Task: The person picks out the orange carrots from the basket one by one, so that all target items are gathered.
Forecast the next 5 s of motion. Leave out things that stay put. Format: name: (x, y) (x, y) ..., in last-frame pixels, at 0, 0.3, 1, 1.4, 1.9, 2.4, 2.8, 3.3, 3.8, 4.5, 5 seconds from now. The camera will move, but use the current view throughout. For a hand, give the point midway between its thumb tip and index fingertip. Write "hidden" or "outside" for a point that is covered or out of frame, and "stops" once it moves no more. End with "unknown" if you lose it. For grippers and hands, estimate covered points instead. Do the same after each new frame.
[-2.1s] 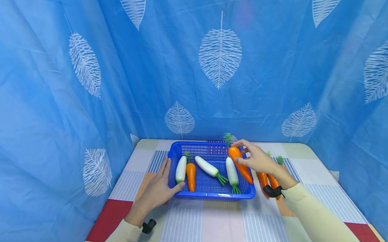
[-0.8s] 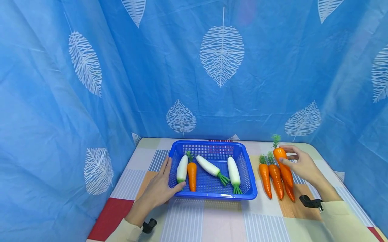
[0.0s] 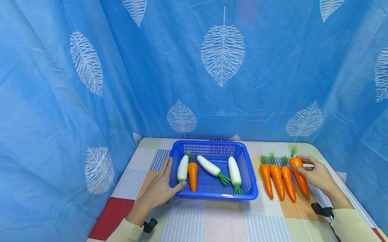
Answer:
right hand: (300, 162) (301, 166) (300, 170) (301, 169) (303, 168) (296, 160) (281, 154) (259, 150) (233, 152) (206, 164) (196, 169)

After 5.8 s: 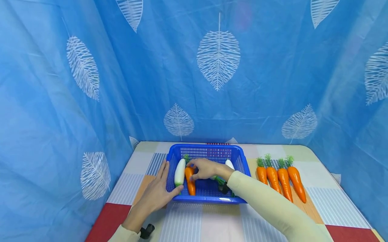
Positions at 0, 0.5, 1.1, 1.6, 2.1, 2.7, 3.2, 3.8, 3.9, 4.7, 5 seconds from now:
orange toy carrot: (190, 180) (191, 180) (191, 179) (194, 178) (199, 175) (205, 169) (217, 166) (234, 161) (238, 161) (266, 167) (278, 169)
right hand: (189, 175) (187, 176) (187, 173) (188, 171) (193, 168) (199, 162) (210, 158) (227, 152) (231, 151) (259, 156) (274, 157)

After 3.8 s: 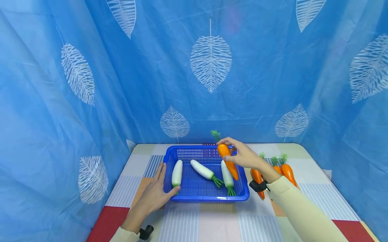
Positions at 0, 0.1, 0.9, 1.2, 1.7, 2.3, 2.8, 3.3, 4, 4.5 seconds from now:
orange toy carrot: (229, 161) (232, 160) (259, 166) (271, 167) (289, 172) (300, 175) (302, 177) (302, 180) stops
right hand: (222, 152) (226, 151) (252, 155) (267, 156) (287, 160) (300, 164) (302, 167) (301, 170) stops

